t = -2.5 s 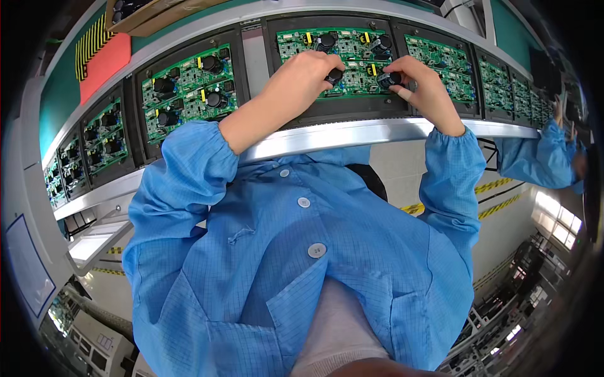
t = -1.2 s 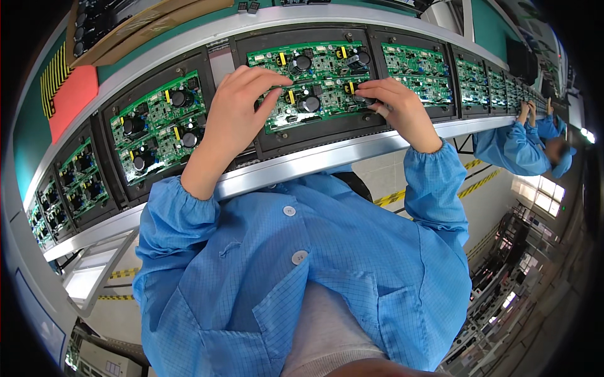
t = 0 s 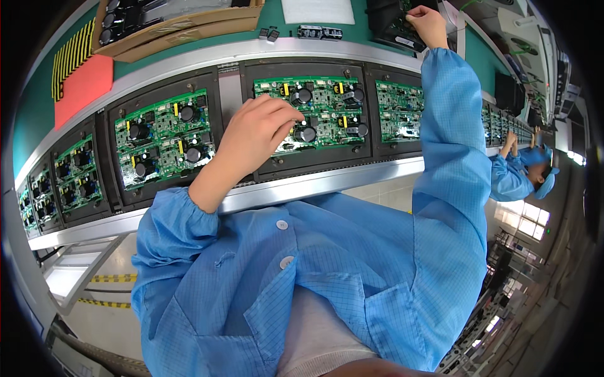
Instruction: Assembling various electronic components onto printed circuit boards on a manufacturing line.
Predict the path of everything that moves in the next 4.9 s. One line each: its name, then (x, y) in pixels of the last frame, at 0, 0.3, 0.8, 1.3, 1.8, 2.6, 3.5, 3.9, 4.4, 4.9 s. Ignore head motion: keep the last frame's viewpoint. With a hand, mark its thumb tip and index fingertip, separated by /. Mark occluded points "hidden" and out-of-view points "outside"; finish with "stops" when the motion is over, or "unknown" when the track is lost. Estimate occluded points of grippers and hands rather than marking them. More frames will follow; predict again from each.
tiny green component: hidden hidden hidden (425, 21) (408, 126) (404, 124) hidden hidden hidden hidden
left hand: (293, 124)/(297, 119) (294, 119)/(298, 115) (296, 121)/(299, 116) (300, 119)/(303, 114) (297, 121)/(305, 116) (302, 121)/(310, 115) (311, 117)/(316, 113) (314, 119)/(319, 114) (316, 117)/(321, 114) (318, 121)/(324, 117)
right hand: (410, 17)/(413, 15) (403, 22)/(406, 17) (407, 14)/(411, 13) (431, 24)/(428, 20) (409, 130)/(412, 124) (403, 125)/(408, 123) (406, 21)/(412, 20) (407, 20)/(411, 18) (426, 21)/(427, 18) (435, 124)/(437, 120)

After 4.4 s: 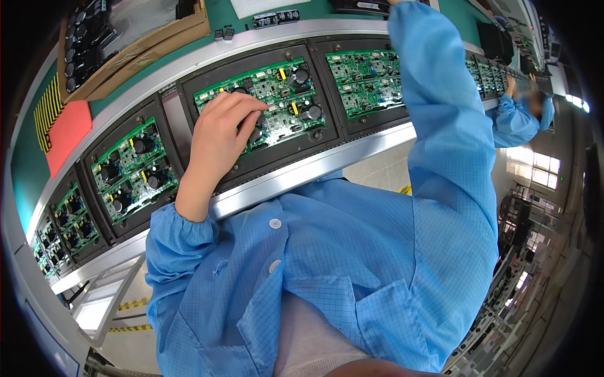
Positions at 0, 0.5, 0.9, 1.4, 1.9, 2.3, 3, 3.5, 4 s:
small dark rectangular component: hidden hidden hidden hidden hidden hidden hidden outside (359, 52)
small dark rectangular component: hidden hidden hidden hidden hidden hidden hidden (407, 4) (396, 50)
left hand: (257, 113)/(260, 109) (260, 117)/(265, 111) (259, 116)/(267, 109) (263, 113)/(270, 106) (269, 112)/(274, 107) (266, 123)/(273, 116) outside outside (355, 54)/(358, 46)
right hand: outside (410, 82)/(412, 77) (404, 90)/(409, 82) (403, 88)/(408, 80) (399, 86)/(404, 80) (406, 79)/(410, 74) outside (407, 4)/outside (396, 54)/(394, 43)

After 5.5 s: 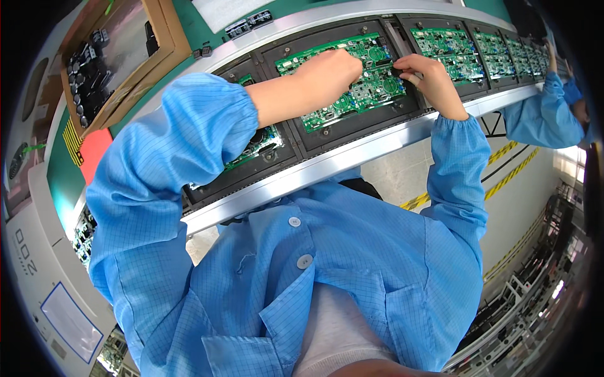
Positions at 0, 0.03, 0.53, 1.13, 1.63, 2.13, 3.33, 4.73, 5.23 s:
yellow rectangular capacitor: hidden hidden hidden hidden hidden hidden (354, 47) (343, 52) (343, 52)
yellow rectangular capacitor: hidden hidden hidden hidden hidden hidden (42, 165) (279, 81) (285, 71)
small dark rectangular component: (397, 72) (397, 71) (389, 61) hidden hidden hidden hidden hidden hidden
left hand: (343, 87)/(349, 79) (344, 88)/(349, 80) (347, 89)/(346, 89) (79, 162)/(76, 154) (80, 158)/(75, 150) (81, 159)/(77, 151) (44, 168)/(40, 167) (288, 92)/(288, 80) (300, 114)/(307, 104)
right hand: (401, 75)/(397, 64) (402, 75)/(398, 65) (397, 63)/(391, 57) (130, 163)/(124, 160) (82, 156)/(78, 152) (80, 167)/(76, 162) (363, 55)/(355, 40) (369, 92)/(364, 77) (371, 87)/(370, 76)

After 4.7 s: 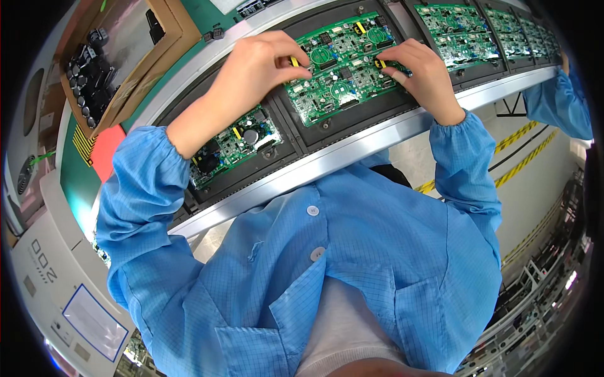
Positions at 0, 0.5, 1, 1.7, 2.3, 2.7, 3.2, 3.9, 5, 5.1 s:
large black cylindrical capacitor: hidden hidden hidden (114, 55) (263, 46) (309, 53) (312, 55) (306, 59) stops
large black cylindrical capacitor: hidden hidden hidden hidden (369, 12) (379, 36) (368, 36) (373, 36) hidden hidden
large black cylindrical capacitor: hidden hidden hidden hidden hidden hidden hidden hidden (242, 51) (281, 75)
large black cylindrical capacitor: hidden hidden hidden hidden hidden hidden hidden hidden (206, 77) (242, 87)
yellow rectangular capacitor: hidden (321, 88) (315, 91) (304, 100) stops
left hand: (305, 74)/(303, 60) (319, 94)/(326, 84) (311, 94)/(323, 83) (120, 55)/(115, 40) (277, 55)/(279, 26) (312, 66)/(321, 46) (307, 66)/(318, 47) (148, 66)/(139, 62) (245, 65)/(251, 50) (282, 82)/(291, 69)
right hand: (388, 69)/(382, 55) (390, 64)/(389, 53) (307, 11)/outside (167, 6)/(169, 3) (388, 21)/(370, 5) (388, 41)/(376, 25) (374, 41)/(364, 25) (379, 42)/(367, 24) (338, 50)/outside (308, 90)/(259, 46)

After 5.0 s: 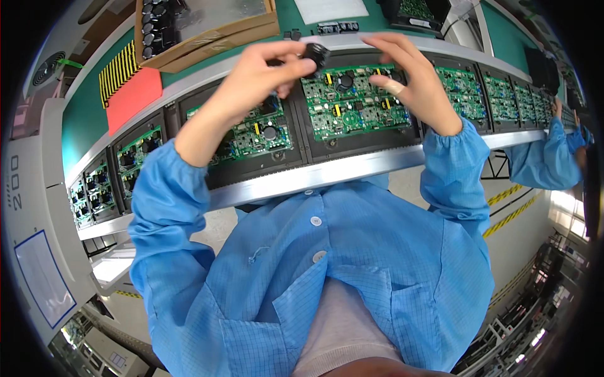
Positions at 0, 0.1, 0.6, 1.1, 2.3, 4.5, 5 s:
large black cylindrical capacitor: (315, 56) (338, 81) (416, 103) (403, 114) (395, 111) stops
large black cylindrical capacitor: (276, 64) (299, 82) (335, 109) (347, 115) (350, 117) hidden hidden
left hand: (313, 66)/(313, 60) (334, 87)/(336, 84) (343, 116)/(346, 94) (354, 125)/(359, 110) (342, 121)/(354, 110) (432, 2)/(431, 0) (442, 93)/(444, 91)
right hand: (373, 80)/(365, 39) (348, 100)/(331, 56) (416, 112)/(413, 91) (403, 121)/(398, 106) outside (475, 108)/(478, 102) (472, 103)/(474, 101)

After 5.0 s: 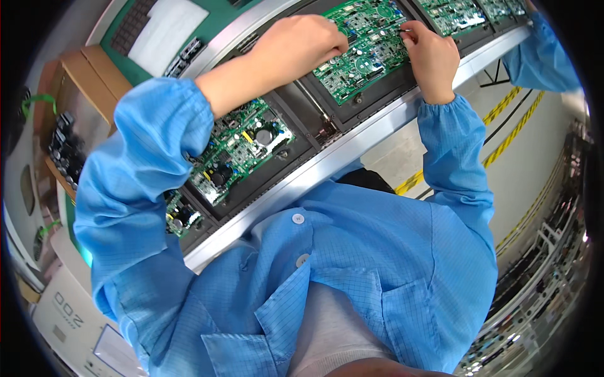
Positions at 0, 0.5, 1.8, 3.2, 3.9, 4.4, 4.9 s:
left hand: (334, 54)/(338, 48) (342, 62)/(347, 59) (338, 60)/(346, 61) (310, 200)/(308, 198) (316, 195)/(314, 192) (317, 199)/(316, 197) (318, 193)/(317, 193)
right hand: (403, 32)/(405, 26) (410, 35)/(413, 33) (405, 48)/(407, 48) (399, 38)/(403, 37) (406, 38)/(407, 34) outside outside

